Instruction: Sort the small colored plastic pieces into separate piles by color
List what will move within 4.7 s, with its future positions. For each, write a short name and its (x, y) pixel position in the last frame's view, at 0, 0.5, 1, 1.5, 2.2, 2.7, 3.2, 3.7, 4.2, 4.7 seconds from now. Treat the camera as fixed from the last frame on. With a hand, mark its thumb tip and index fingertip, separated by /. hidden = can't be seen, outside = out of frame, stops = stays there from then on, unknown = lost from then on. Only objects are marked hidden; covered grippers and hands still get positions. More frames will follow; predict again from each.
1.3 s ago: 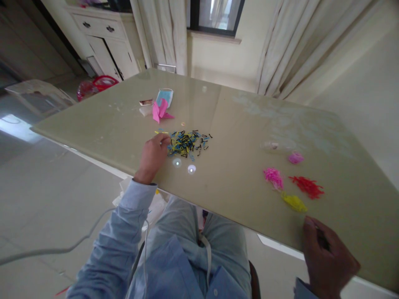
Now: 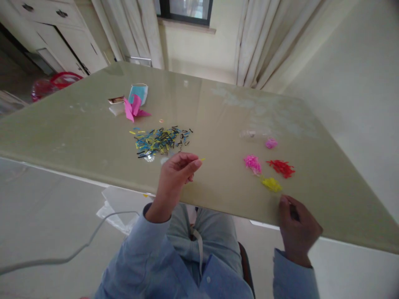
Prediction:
yellow paper clip: (202, 159) (238, 173) (255, 174) hidden hidden hidden hidden hidden hidden hidden
yellow paper clip: hidden hidden hidden hidden hidden hidden hidden hidden (174, 131) (199, 144)
left hand: (203, 161)/(197, 160) (237, 173)/(232, 167) (252, 175)/(255, 173) (277, 181)/(276, 183) (219, 170)/(221, 169) (199, 169)/(203, 169) stops
right hand: (283, 199)/(283, 198) (285, 201)/(282, 200) (285, 201)/(282, 200) (285, 202)/(282, 201) (286, 203)/(283, 201) (225, 167)/(221, 165) (170, 139)/(168, 136) (169, 136)/(168, 135) (176, 129)/(175, 134) (202, 142)/(197, 148)

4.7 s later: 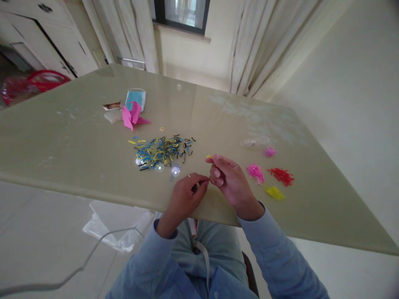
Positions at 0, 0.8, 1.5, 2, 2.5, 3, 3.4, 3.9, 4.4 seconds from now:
yellow paper clip: (209, 157) (252, 178) (281, 195) hidden hidden hidden hidden hidden hidden
left hand: (205, 182)/(209, 183) (206, 181)/(207, 180) (206, 183)/(204, 180) (205, 181)/(205, 179) (179, 174)/(180, 171) (160, 160)/(162, 158) (165, 159)/(167, 159) (162, 154)/(164, 152) (159, 154)/(160, 151)
right hand: (213, 155)/(206, 161) (260, 178)/(251, 182) (287, 196)/(281, 194) (294, 205)/(286, 202) (289, 207)/(292, 225) stops

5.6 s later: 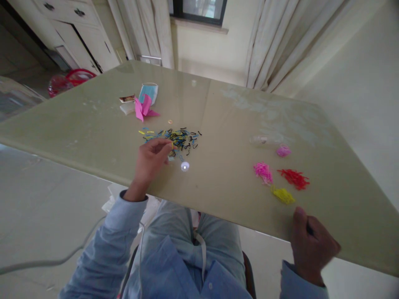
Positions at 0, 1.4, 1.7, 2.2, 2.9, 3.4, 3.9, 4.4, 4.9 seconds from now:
yellow paper clip: (172, 146) (189, 153) (216, 165) (236, 168) (292, 197) hidden hidden hidden hidden
pile of yellow paper clips: (283, 195) (283, 195) (283, 195) (283, 195) (283, 195) (283, 195) (283, 195) (292, 199) (293, 198)
left hand: (172, 145)/(172, 144) (192, 154)/(188, 149) (221, 166)/(218, 163) (240, 170)/(233, 169) (290, 196)/(290, 199) (267, 185)/(270, 185) (271, 198)/(270, 197) (281, 201)/(284, 199) (279, 197)/(283, 193)
right hand: (298, 211)/(301, 232) (299, 211)/(302, 233) (300, 211)/(304, 235) (301, 212)/(306, 237) (301, 213)/(304, 236) (300, 214)/(305, 238) (300, 213)/(304, 237) (300, 214)/(304, 237) (304, 209)/(314, 206)

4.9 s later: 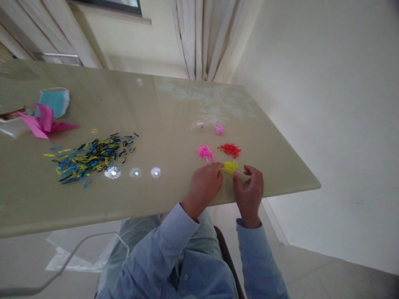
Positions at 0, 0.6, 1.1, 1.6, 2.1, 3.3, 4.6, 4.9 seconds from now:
left hand: (219, 170)/(223, 166) (222, 173)/(224, 168) (227, 171)/(228, 171) (185, 184)/(192, 183) (174, 192)/(178, 194) (169, 180)/(168, 189) (138, 161)/(145, 166) (102, 147)/(98, 137)
right hand: (236, 172)/(243, 167) (233, 173)/(237, 165) (235, 173)/(240, 165) (233, 172)/(235, 166) (135, 154)/(129, 149) (104, 140)/(107, 142) (100, 138)/(110, 139) (98, 140)/(110, 141)

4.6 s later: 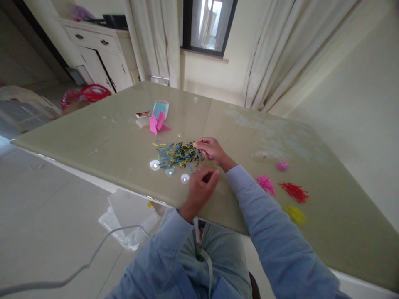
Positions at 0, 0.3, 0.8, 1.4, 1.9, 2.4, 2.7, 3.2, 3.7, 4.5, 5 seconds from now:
yellow paper clip: (195, 144) (196, 144) (201, 142) (219, 152) (263, 183) (304, 212) hidden hidden hidden hidden hidden
left hand: (217, 171)/(218, 176) (191, 151)/(189, 142) (185, 150)/(187, 149) (207, 163)/(209, 162) (226, 187)/(229, 187) (227, 187)/(228, 187) (227, 187)/(228, 187) (225, 186)/(228, 186) (188, 165)/(189, 161) (183, 158)/(183, 160) (180, 154)/(181, 160)
right hand: (193, 145)/(195, 146) (194, 146)/(196, 147) (200, 142)/(202, 145) (222, 153)/(221, 155) (269, 183)/(265, 185) (308, 210)/(306, 209) (308, 213)/(305, 210) (267, 211)/(259, 207) (262, 208)/(257, 205) stops

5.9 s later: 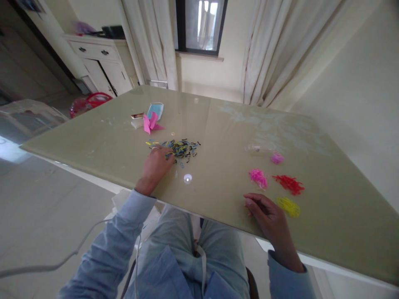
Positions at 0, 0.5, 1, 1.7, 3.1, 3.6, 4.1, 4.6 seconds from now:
yellow paper clip: hidden hidden (176, 150) (180, 152) (294, 196) hidden hidden hidden
left hand: (172, 155)/(172, 152) (172, 154)/(174, 155) (174, 153)/(177, 152) (179, 152)/(178, 151) (291, 195)/(294, 199) (285, 196)/(286, 202) (256, 187)/(257, 189) (215, 186)/(218, 188)
right hand: (247, 200)/(244, 199) (248, 200)/(244, 199) (248, 200)/(244, 198) (247, 200)/(245, 199) (238, 210)/(233, 203) (241, 210)/(232, 203) (242, 205)/(235, 205) (236, 198)/(230, 199)

